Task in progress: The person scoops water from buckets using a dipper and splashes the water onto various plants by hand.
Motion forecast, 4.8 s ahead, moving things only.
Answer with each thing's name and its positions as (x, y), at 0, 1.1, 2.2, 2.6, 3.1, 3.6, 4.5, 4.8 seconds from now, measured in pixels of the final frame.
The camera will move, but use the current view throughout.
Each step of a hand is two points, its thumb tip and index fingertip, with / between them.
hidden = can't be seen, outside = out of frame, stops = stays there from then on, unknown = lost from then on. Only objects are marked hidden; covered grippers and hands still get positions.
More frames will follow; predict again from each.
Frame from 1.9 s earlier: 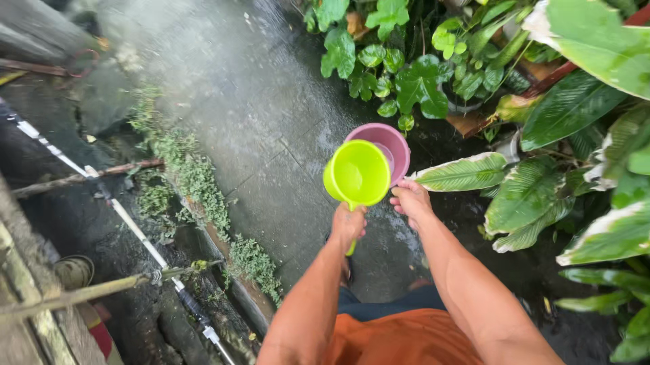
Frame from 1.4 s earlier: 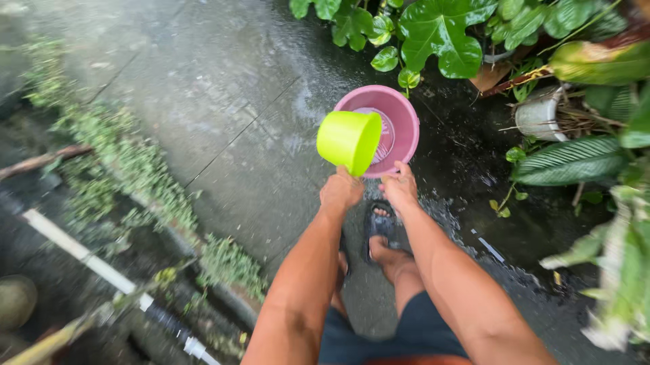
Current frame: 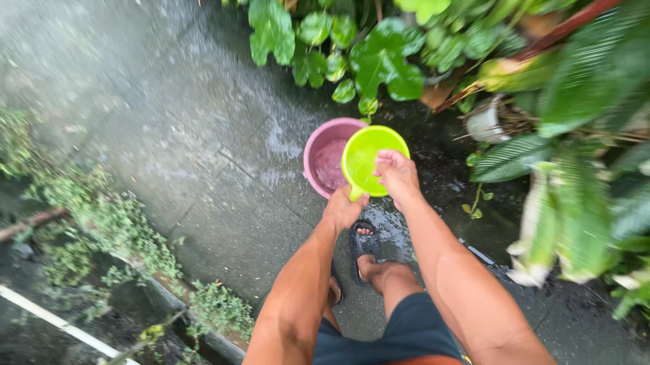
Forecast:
lime green plastic dipper: (374, 161) outside outside outside outside outside outside outside
left hand: (366, 197)/(364, 193) outside outside outside outside outside outside outside
right hand: (378, 164)/(377, 156) outside outside outside outside unknown

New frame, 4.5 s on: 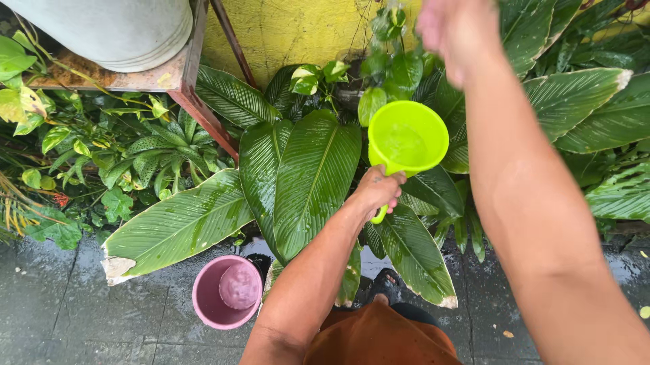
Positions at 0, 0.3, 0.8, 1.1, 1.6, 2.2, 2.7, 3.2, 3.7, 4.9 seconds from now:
lime green plastic dipper: (407, 139) (421, 143) (418, 144) (429, 142) (405, 139) (396, 138) (411, 143) (400, 139) (416, 147) (446, 158)
left hand: (403, 175)/(399, 179) (415, 184)/(407, 187) (415, 180)/(411, 184) (422, 184)/(416, 188) (404, 177)/(401, 181) (397, 176)/(396, 179) (408, 185)/(401, 182) (398, 182)/(395, 187) (413, 184)/(408, 185) (436, 199)/(423, 190)
right hand: outside/(433, 1) (415, 136)/(410, 138) (459, 21)/(451, 24) (426, 134)/(424, 139) (408, 73)/(401, 72) (401, 25)/(385, 29) (399, 142)/(395, 142) (397, 126)/(395, 128) (474, 18)/(461, 12) (433, 156)/(427, 152)

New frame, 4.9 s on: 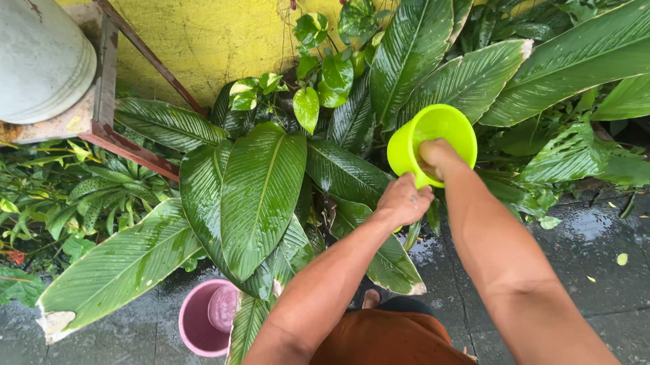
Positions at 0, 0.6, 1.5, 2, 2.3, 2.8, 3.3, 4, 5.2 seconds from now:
lime green plastic dipper: (434, 147) (430, 142) (427, 123) (412, 121) (416, 127) (422, 123) (394, 137) (392, 140) (398, 125)
left hand: (431, 189)/(417, 182) (427, 185)/(420, 186) (436, 166)/(428, 162) (421, 166)/(416, 166) (428, 169)/(427, 172) (427, 169)/(418, 165) (407, 171)/(407, 178) (406, 172)/(405, 178) (411, 166)/(411, 169)
right hand: (422, 146)/(416, 144) (432, 136)/(434, 138) (398, 120)/(391, 120) (398, 112)/(401, 109) (387, 98)/(382, 106) (411, 127)/(417, 126) (365, 68)/(364, 75) (354, 67)/(349, 67) (366, 112)/(361, 111)

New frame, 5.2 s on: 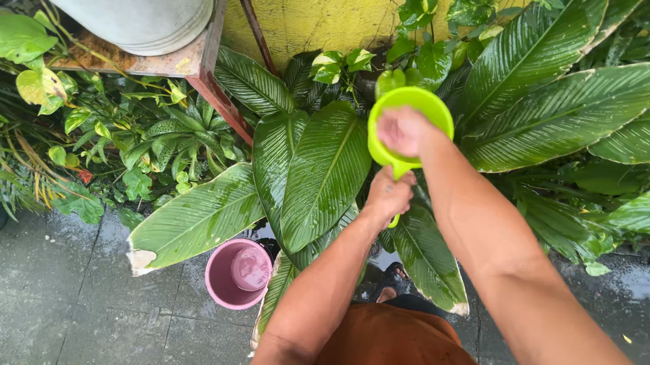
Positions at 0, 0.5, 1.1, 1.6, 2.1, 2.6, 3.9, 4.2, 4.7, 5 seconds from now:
lime green plastic dipper: (409, 129) (402, 124) (390, 129) (374, 143) (376, 164) (322, 145) (269, 159) (268, 157) (279, 162) (260, 154)
left hand: (412, 173)/(411, 176) (409, 166)/(407, 171) (402, 164)/(400, 168) (383, 187)/(381, 189) (375, 214)/(370, 214) (320, 200)/(321, 203) (265, 202)/(269, 202) (265, 195)/(269, 197) (274, 205)/(272, 196) (261, 192)/(264, 196)
right hand: (382, 108)/(376, 105) (386, 80)/(382, 82) (379, 55)/(368, 64) (377, 118)/(377, 114) (367, 146)/(370, 134) (335, 127)/(344, 123) (290, 126)/(284, 127) (280, 92)/(274, 88) (293, 149)/(288, 147) (264, 93)/(260, 90)

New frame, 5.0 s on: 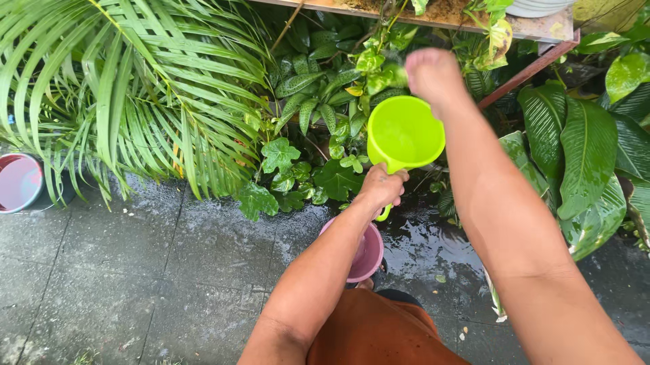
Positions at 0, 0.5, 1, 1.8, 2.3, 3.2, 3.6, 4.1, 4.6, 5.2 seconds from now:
lime green plastic dipper: (406, 134) (388, 137) (384, 141) (370, 127) (354, 167) (392, 267) (395, 273) (368, 258) (371, 257) (365, 261)
pink plastic bucket: (352, 250) (352, 250) (352, 250) (352, 250) (352, 250) (352, 250) (352, 250) (352, 250) (367, 280) (376, 267)
left hand: (406, 172)/(402, 176) (388, 183)/(385, 183) (379, 185)/(367, 178) (358, 183)/(350, 178) (373, 213)/(367, 213) (399, 313)/(391, 302) (384, 316)/(371, 313) (341, 274)/(324, 268) (359, 281)/(351, 275) (344, 290)/(335, 279)
right hand: (412, 73)/(406, 69) (364, 107)/(360, 110) (373, 146)/(378, 145) (398, 150)/(385, 148) (392, 159)/(388, 154) (397, 288)/(392, 299) (399, 297)/(389, 304) (377, 292)/(383, 280) (381, 275)/(381, 265) (375, 291)/(372, 290)

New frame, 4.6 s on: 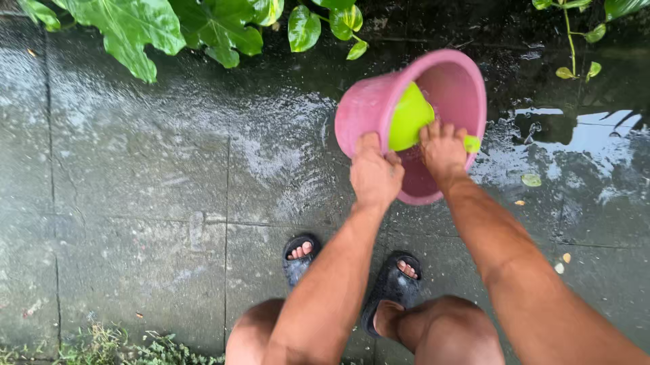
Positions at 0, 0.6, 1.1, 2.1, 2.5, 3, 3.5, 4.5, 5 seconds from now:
lime green plastic dipper: (408, 117) (400, 102) (425, 93) hidden hidden hidden hidden hidden hidden
pink plastic bucket: (414, 126) (413, 109) (442, 132) stops
left hand: (391, 155)/(375, 144) (363, 173)/(343, 156) (438, 187)/(431, 178) unknown
right hand: (429, 144)/(429, 128) (428, 163)/(422, 163) (482, 250)/(456, 264) unknown

